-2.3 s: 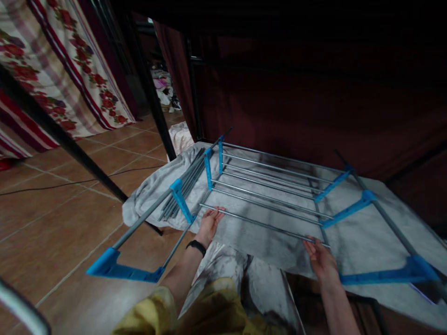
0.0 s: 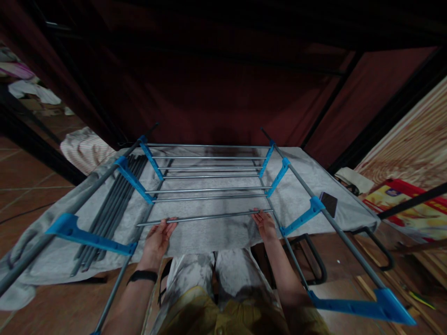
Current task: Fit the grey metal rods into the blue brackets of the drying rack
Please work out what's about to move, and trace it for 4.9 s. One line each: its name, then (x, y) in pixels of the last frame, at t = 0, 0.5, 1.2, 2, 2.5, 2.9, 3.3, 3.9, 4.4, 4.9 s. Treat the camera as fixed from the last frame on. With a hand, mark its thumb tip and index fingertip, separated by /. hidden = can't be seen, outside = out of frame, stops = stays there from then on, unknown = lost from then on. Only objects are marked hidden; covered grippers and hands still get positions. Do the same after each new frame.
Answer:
grey metal rod: (208, 217) (209, 216) (210, 217) (217, 220) (219, 220) stops

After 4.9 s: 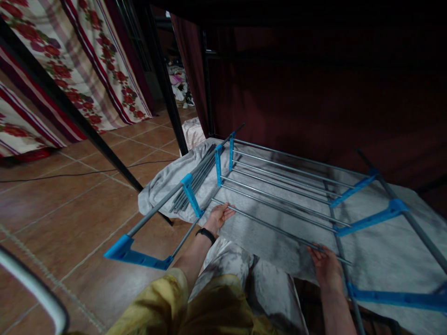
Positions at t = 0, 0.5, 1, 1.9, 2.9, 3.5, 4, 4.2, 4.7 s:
grey metal rod: (274, 228) (274, 227) (274, 226) (274, 226) (274, 226) (267, 222) (266, 217) stops
right hand: (323, 248)/(323, 249) (324, 249)/(329, 257) (325, 250)/(329, 252) (325, 249)/(329, 251) (325, 250)/(329, 251) (326, 246)/(328, 250) (329, 237)/(332, 241) stops

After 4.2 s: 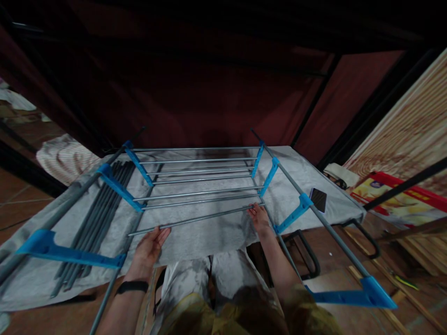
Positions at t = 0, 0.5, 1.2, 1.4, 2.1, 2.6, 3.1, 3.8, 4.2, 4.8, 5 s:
right hand: (254, 203)/(257, 207) (254, 204)/(256, 207) (253, 204)/(256, 208) (253, 204)/(256, 207) (253, 206)/(255, 207) (252, 206)/(256, 209) (251, 211)/(256, 212) (252, 209)/(257, 212) (252, 208)/(257, 212) (252, 211)/(257, 212) (253, 212)/(257, 212)

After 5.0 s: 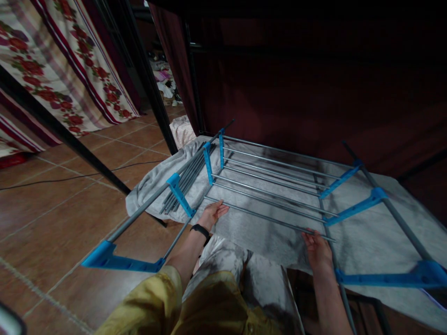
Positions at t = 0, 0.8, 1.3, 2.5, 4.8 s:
grey metal rod: (264, 217) (263, 218) (263, 218) (265, 221) (254, 199)
left hand: (223, 202)/(223, 203) (221, 202)/(222, 203) (220, 202)/(221, 203) (206, 199)/(201, 196) (254, 195)/(248, 187)
right hand: (313, 234)/(317, 238) (314, 234)/(317, 237) (315, 233)/(317, 237) (330, 243)/(339, 243) (305, 253)/(301, 250)

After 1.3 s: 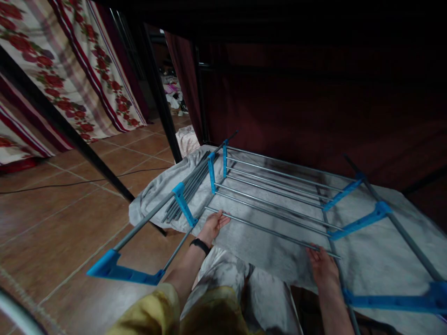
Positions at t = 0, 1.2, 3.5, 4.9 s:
grey metal rod: (265, 230) (268, 233) (257, 210) (268, 234)
left hand: (223, 211)/(223, 213) (208, 208)/(204, 205) (257, 206)/(251, 197) (252, 233)/(260, 232)
right hand: (319, 247)/(322, 252) (336, 259)/(345, 259) (310, 269)/(306, 265) unknown

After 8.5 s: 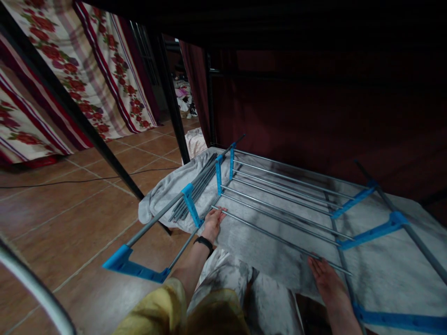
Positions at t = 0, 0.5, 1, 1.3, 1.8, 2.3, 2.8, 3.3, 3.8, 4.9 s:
grey metal rod: (274, 236) (273, 234) (269, 233) (266, 229) (267, 224) (267, 224) (266, 225) (275, 234) (278, 239) (278, 237)
left hand: (223, 208)/(220, 209) (224, 207)/(220, 211) (224, 208)/(220, 211) (223, 210)/(221, 208) (223, 209)/(220, 209) (223, 209)/(219, 210) (223, 210)/(221, 209) (225, 209)/(221, 208) (227, 204)/(221, 201) (243, 206)/(239, 205)
right hand: (322, 261)/(321, 261) (326, 261)/(328, 261) (324, 259)/(326, 260) (327, 256)/(331, 261) (332, 249)/(337, 254) (333, 247)/(336, 256) (330, 249)/(336, 255) (340, 263)/(349, 269) (348, 282)/(358, 283) (346, 291)/(354, 287)

